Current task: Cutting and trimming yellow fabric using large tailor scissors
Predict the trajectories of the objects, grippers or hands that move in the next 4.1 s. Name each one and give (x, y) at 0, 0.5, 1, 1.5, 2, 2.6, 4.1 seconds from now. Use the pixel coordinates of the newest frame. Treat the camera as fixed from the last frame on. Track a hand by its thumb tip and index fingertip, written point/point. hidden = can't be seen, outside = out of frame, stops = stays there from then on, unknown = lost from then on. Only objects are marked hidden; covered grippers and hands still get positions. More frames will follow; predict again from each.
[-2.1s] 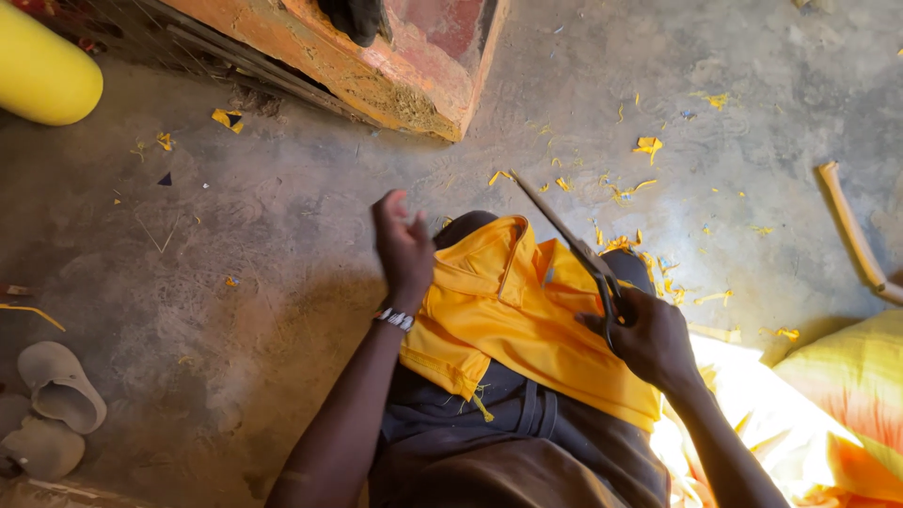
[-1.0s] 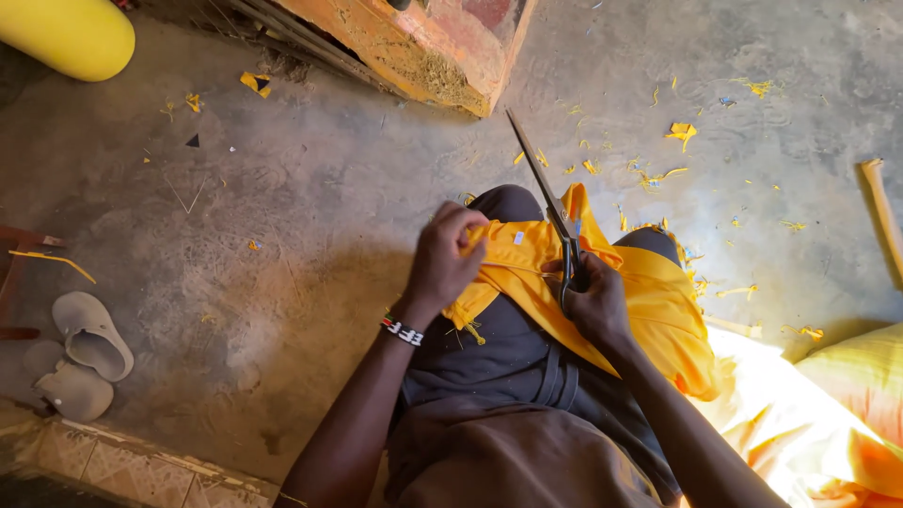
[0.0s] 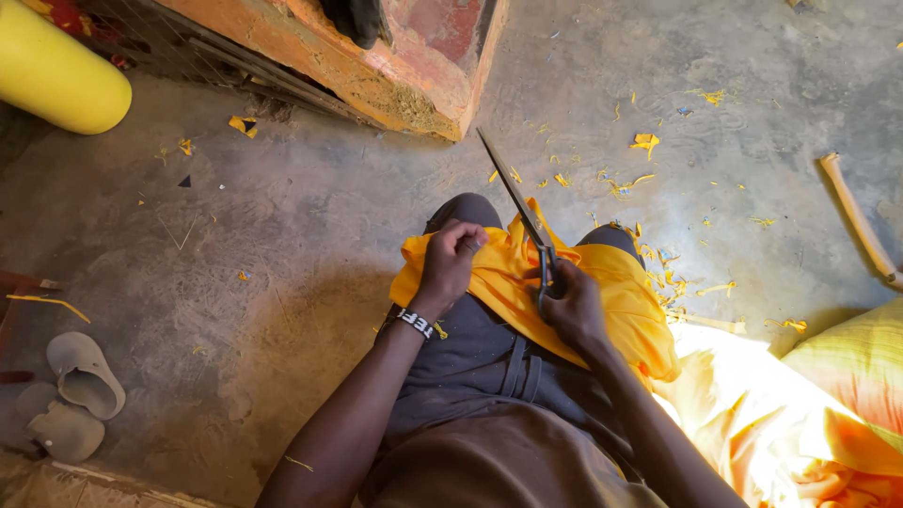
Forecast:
large tailor scissors: (533, 230) (585, 287) (580, 277) (605, 284) (588, 291) (599, 290) (583, 284)
yellow fabric shirt: (557, 289) (534, 293) (535, 292) (541, 293) (547, 302) (545, 302) (530, 297)
left hand: (484, 235)/(486, 242) (455, 228)/(459, 228) (396, 218)/(397, 213) (494, 243)/(488, 245) (481, 238)/(483, 240) (491, 242)/(492, 241) (388, 240)/(370, 231)
right hand: (532, 295)/(538, 284) (619, 342)/(639, 335) (605, 331)/(629, 333) (630, 342)/(655, 345) (632, 345)/(641, 342) (630, 347)/(651, 339) (612, 355)/(626, 333)

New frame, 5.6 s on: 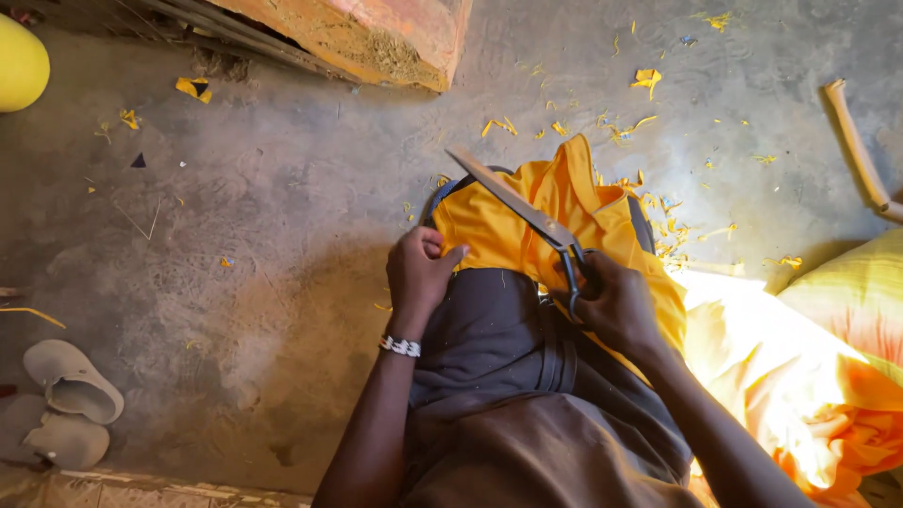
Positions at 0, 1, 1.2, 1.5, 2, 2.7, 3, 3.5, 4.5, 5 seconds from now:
large tailor scissors: (552, 230) (592, 190) (589, 191) (591, 190) (600, 191) (590, 195) (541, 202) (547, 211) (581, 239) (603, 241)
left hand: (462, 251)/(443, 244) (493, 246)/(463, 241) (488, 236)/(475, 226) (480, 242)/(463, 223) (526, 210)/(536, 193) (504, 188)/(503, 153) (461, 221)/(447, 196) (462, 251)/(461, 239) (451, 243)/(454, 241) (460, 240)/(457, 228)
right hand: (562, 298)/(576, 281) (588, 254)/(596, 252) (587, 254)/(596, 253) (590, 243)/(596, 248) (590, 256)/(596, 260) (571, 266)/(585, 262) (546, 269)/(565, 265) (575, 272)/(598, 257) (634, 297)/(659, 265) (645, 302)/(672, 269)

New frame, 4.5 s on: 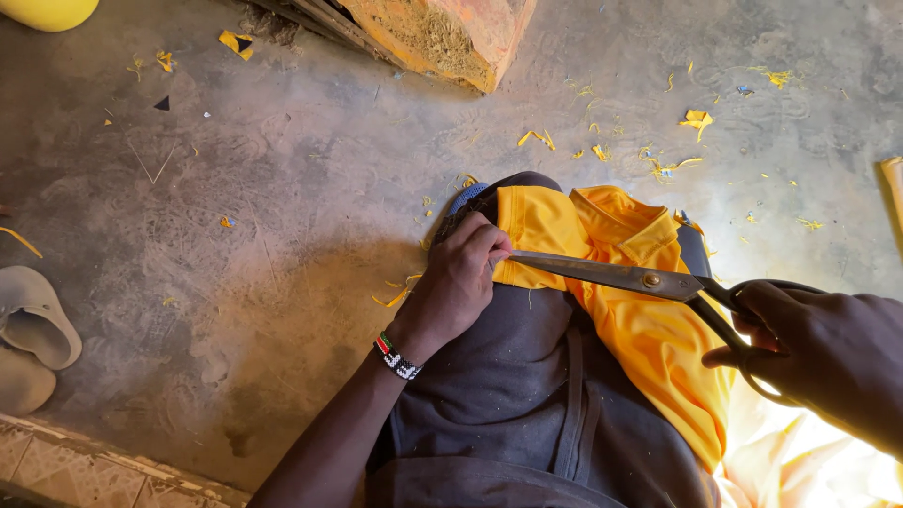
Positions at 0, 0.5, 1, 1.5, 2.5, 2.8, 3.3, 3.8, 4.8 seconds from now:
large tailor scissors: (650, 281) (678, 288) (657, 271) (635, 270) (619, 265) (634, 235) (555, 210) (579, 226) (679, 209)
yellow fabric shirt: (628, 299) (630, 300) (631, 299) (630, 298) (620, 293) (620, 293) (630, 263) stops
left hand: (495, 254)/(501, 253) (505, 253)/(506, 237) (503, 243)/(505, 236) (512, 245)/(518, 241) (460, 239)/(470, 231) (423, 263)/(411, 229) (520, 272)/(510, 281) (513, 287)/(503, 290) (602, 275)/(610, 247)
right hand: (710, 367)/(750, 333) (724, 375)/(767, 342) (701, 348)/(750, 325) (703, 345)/(726, 311) (645, 334)/(698, 325) (640, 319)/(691, 327) (540, 303)/(568, 294) (566, 327)/(586, 323) (598, 312)/(628, 280)

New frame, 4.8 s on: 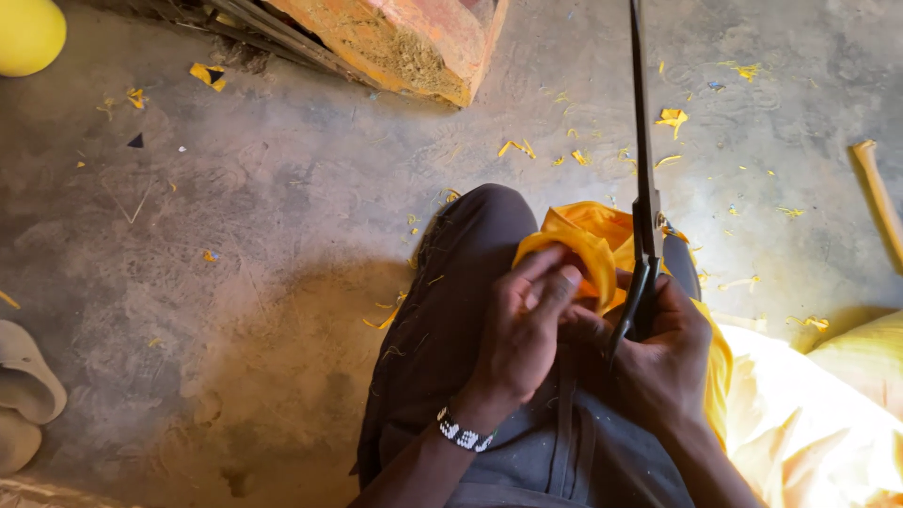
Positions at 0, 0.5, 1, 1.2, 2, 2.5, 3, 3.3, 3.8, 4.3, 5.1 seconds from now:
large tailor scissors: (646, 212) (648, 196) (608, 179) (592, 182) (564, 191) (565, 190) (563, 191) (559, 193) (561, 204) (639, 277) (586, 203)
yellow fabric shirt: (614, 268) (614, 296) (649, 300) (649, 304) (638, 307) (632, 302) (636, 302) (636, 301) (612, 300) (617, 315) (623, 316)
left hand: (576, 283)/(583, 254) (570, 275)/(585, 231) (537, 273)/(547, 245) (538, 272)/(543, 244) (483, 219)/(476, 220) (508, 270)/(509, 263) (481, 258)/(493, 263) (480, 245)/(490, 253) (479, 237)/(484, 244) (477, 230)/(486, 232) (474, 232)/(462, 231)
right hand: (578, 318)/(606, 284) (615, 288)/(637, 290) (573, 251)/(590, 263) (557, 252)/(575, 263) (545, 262)/(562, 269) (546, 264)/(559, 269) (543, 264)/(558, 268) (541, 265)/(556, 269) (564, 283)/(592, 276) (703, 370)/(753, 338) (617, 288)/(625, 263)

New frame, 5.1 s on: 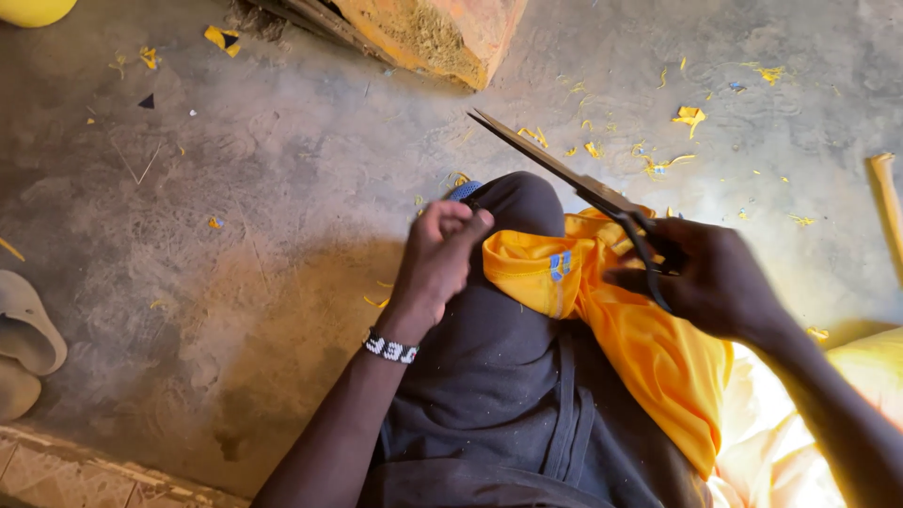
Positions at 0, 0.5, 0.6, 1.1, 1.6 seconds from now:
large tailor scissors: (600, 195) (600, 149) (630, 145) (713, 181) (678, 183)
yellow fabric shirt: (628, 313) (639, 336) (649, 339) (661, 365) (671, 341)
left hand: (482, 217)/(469, 215) (551, 226)/(573, 204) (583, 219)/(609, 202) (652, 252)/(647, 255) (600, 273)/(595, 251)
right hand: (624, 284)/(634, 259) (576, 252)/(595, 232) (605, 249)/(624, 230) (645, 265)/(683, 267) (651, 269)/(684, 272)

